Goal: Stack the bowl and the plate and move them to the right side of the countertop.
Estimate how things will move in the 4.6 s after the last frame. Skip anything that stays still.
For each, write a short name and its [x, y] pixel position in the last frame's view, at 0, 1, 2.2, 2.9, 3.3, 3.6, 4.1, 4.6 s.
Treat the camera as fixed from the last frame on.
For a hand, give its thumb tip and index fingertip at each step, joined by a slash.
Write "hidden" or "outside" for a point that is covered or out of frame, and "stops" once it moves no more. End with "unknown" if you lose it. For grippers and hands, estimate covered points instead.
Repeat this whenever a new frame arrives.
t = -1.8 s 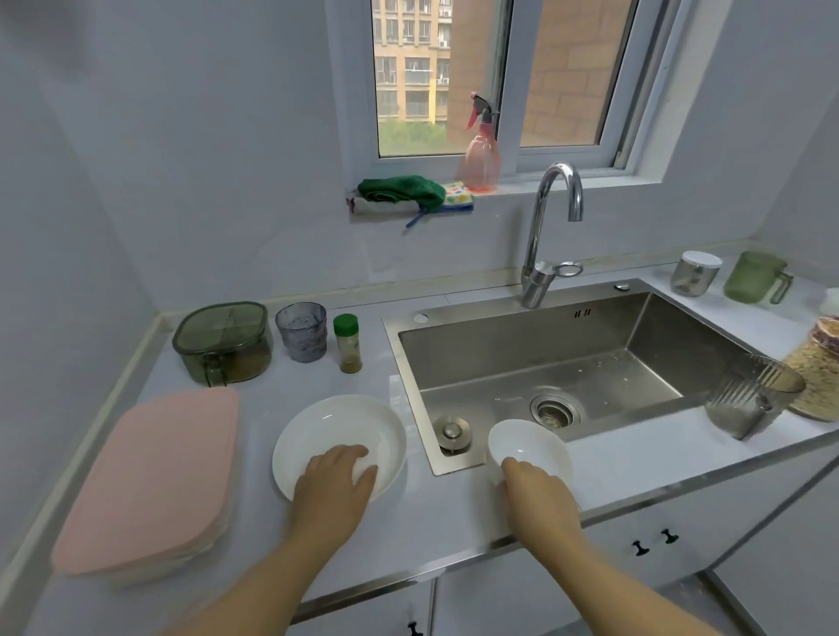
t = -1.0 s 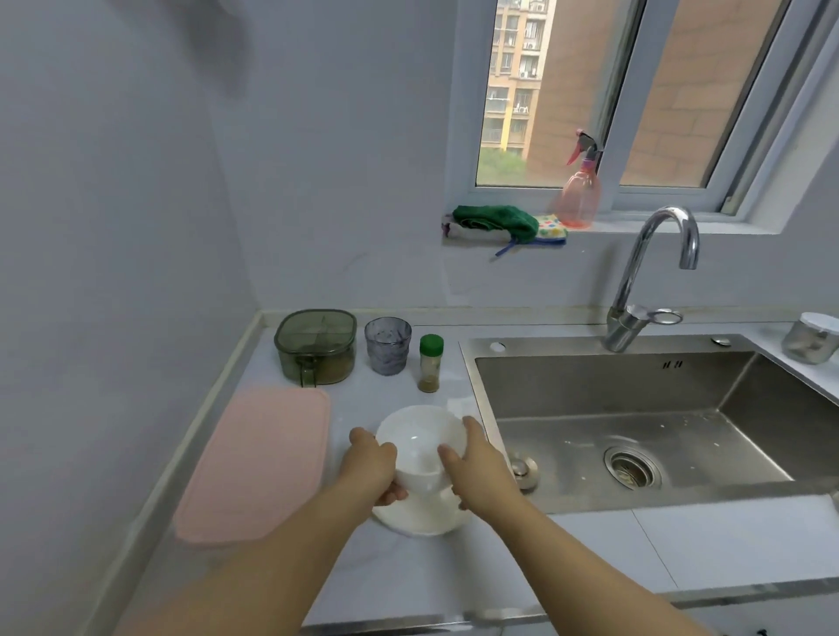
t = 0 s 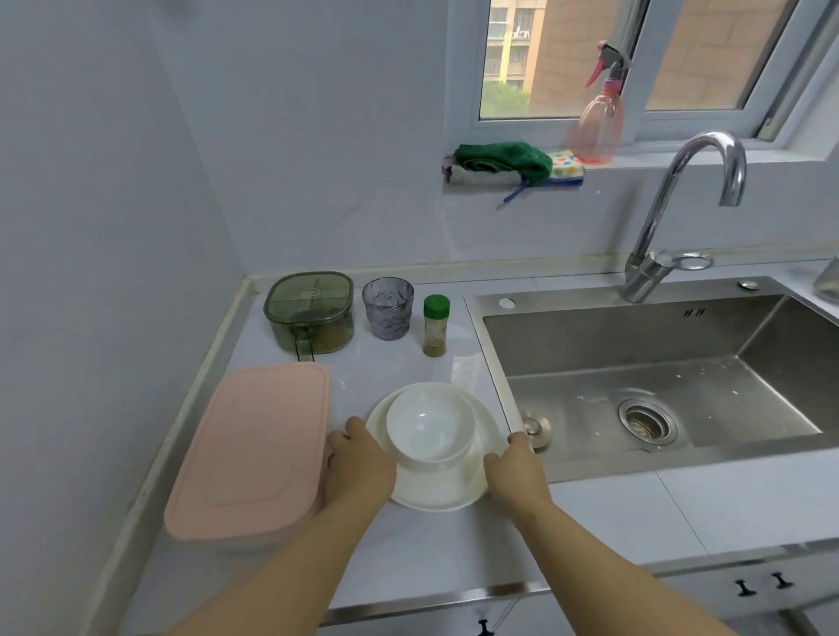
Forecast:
small white bowl: [430, 426] outside hidden hidden hidden hidden hidden hidden
white plate: [435, 452] outside hidden hidden hidden hidden hidden hidden
left hand: [369, 448]/[355, 424] [707, 580]/[725, 551] unknown
right hand: [498, 460]/[501, 444] outside unknown

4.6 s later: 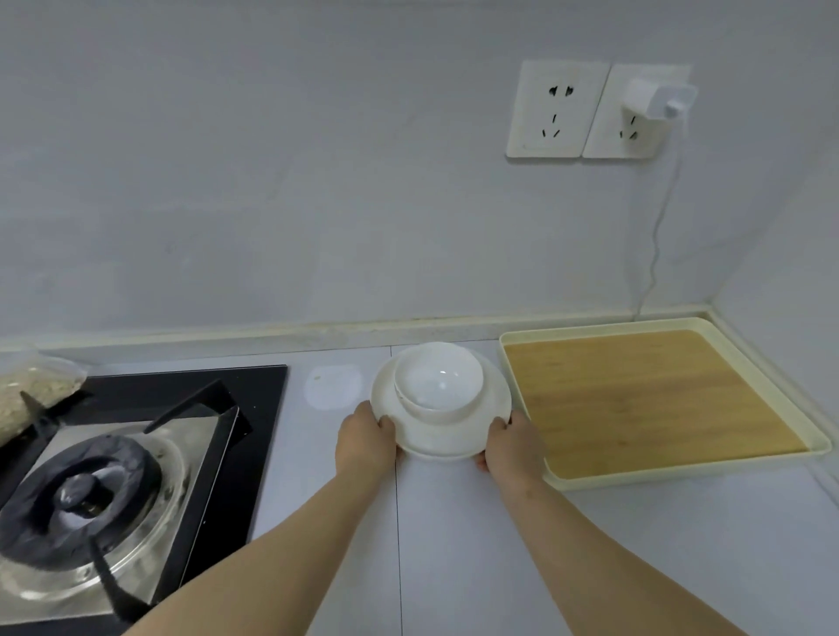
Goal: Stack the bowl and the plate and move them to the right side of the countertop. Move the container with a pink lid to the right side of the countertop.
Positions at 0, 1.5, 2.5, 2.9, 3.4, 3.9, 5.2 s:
small white bowl: [439, 380] [448, 364] stops
white plate: [440, 407] [449, 385] stops
left hand: [380, 419]/[384, 420] [80, 593]/[101, 565] unknown
right hand: [499, 418]/[490, 417] [196, 545]/[161, 554] unknown

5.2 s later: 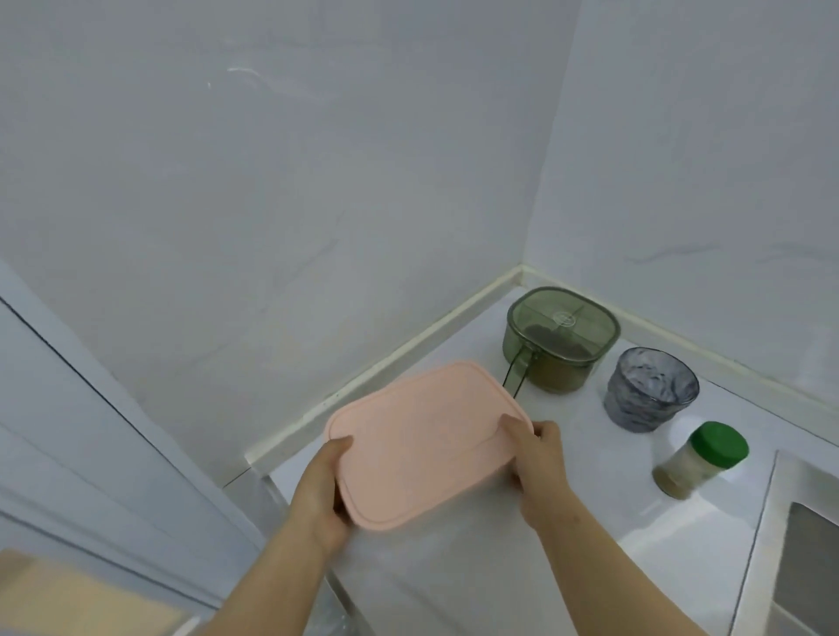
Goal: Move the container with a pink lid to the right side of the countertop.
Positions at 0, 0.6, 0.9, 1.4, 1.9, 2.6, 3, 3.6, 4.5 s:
container with pink lid: [427, 445] [498, 459] outside hidden hidden hidden hidden hidden hidden
left hand: [360, 439]/[370, 439] [427, 405]/[444, 406] [534, 518]/[555, 528] unknown
right hand: [502, 419]/[513, 429] [593, 511]/[605, 515] outside unknown

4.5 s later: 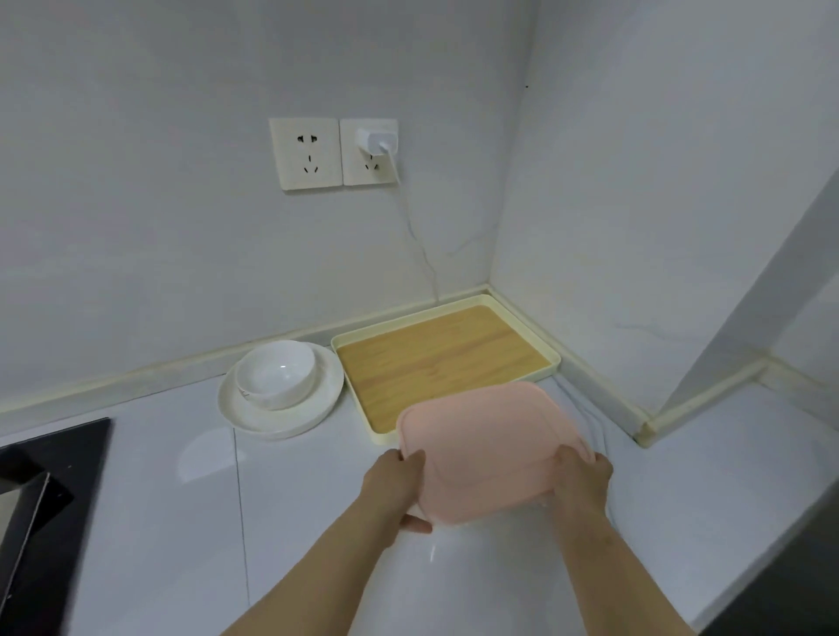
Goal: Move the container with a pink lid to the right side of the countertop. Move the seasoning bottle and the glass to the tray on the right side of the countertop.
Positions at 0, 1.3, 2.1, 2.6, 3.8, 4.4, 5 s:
container with pink lid: [493, 450] [560, 400] [510, 450] hidden hidden hidden hidden
left hand: [414, 450]/[414, 456] [507, 417]/[497, 422] [114, 426]/[125, 421] unknown
right hand: [560, 455]/[588, 449] [576, 441]/[578, 421] [230, 415]/[215, 407] unknown

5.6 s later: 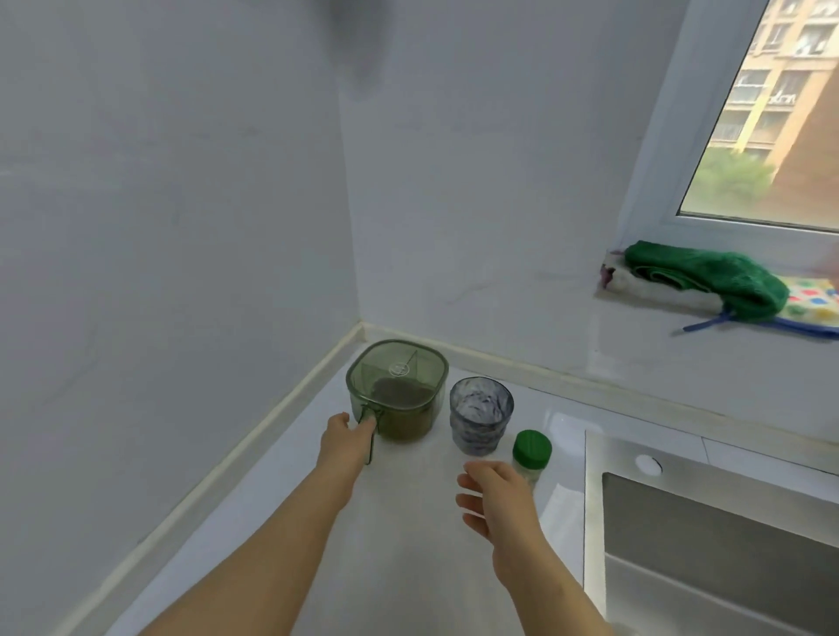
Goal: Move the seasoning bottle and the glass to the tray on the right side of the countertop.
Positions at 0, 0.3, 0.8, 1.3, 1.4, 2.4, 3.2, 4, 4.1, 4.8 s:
seasoning bottle with green cap: [528, 460] [528, 460] [526, 468] [516, 466] [514, 463] [540, 463] [535, 470] outside outside hidden
gray textured glass: [480, 416] [480, 416] [480, 416] [479, 407] [479, 409] [483, 451] [445, 431] outside outside hidden
left hand: [370, 412]/[346, 410] [381, 405]/[368, 414] [368, 424]/[360, 408] [486, 432]/[495, 402] [488, 429]/[493, 406] [496, 443]/[487, 444] [411, 389]/[457, 400] [720, 592]/outside outside unknown
right hand: [469, 467]/[464, 467] [477, 478]/[470, 479] [535, 458]/[538, 432] [518, 459]/[514, 428] [512, 452]/[522, 416] [546, 415]/[510, 425] [539, 413]/[513, 433] outside outside unknown

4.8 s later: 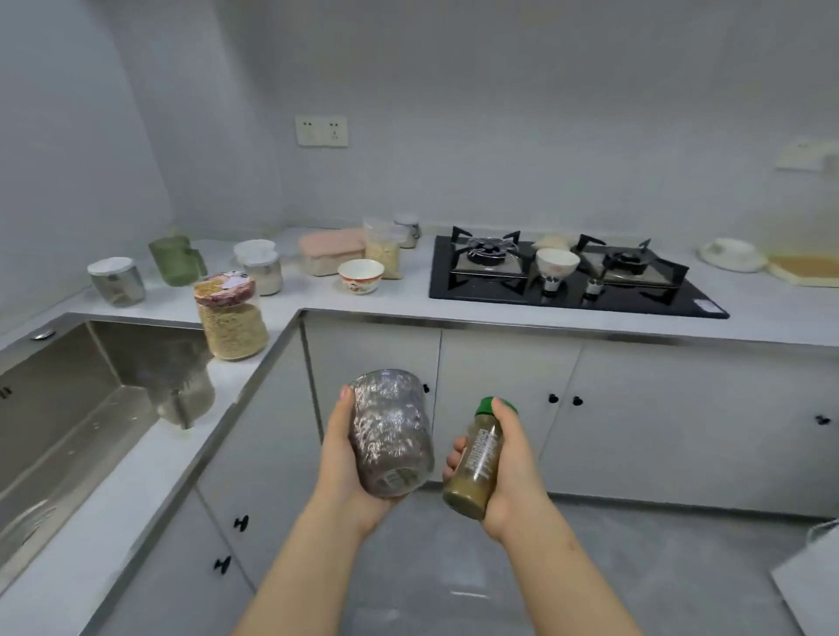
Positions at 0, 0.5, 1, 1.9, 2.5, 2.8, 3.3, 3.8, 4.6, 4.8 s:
seasoning bottle with green cap: [480, 458] [652, 381] [765, 332] outside outside outside outside outside [827, 250] outside
gray textured glass: [391, 431] [592, 346] [715, 295] outside [838, 233] [838, 225] [813, 232] [792, 237] [816, 222] [816, 222]
left hand: [356, 381]/[405, 401] [577, 308]/[603, 337] [709, 262]/[730, 289] outside outside/[836, 227] outside/[825, 213] [827, 240]/[801, 218] [802, 246]/[778, 227] [800, 245]/[797, 236] [802, 229]/[806, 221]
right hand: [483, 396]/[464, 435] [659, 345]/[634, 366] [779, 304]/[752, 320] outside outside outside outside outside [814, 248]/[815, 247] [830, 215]/[832, 211]

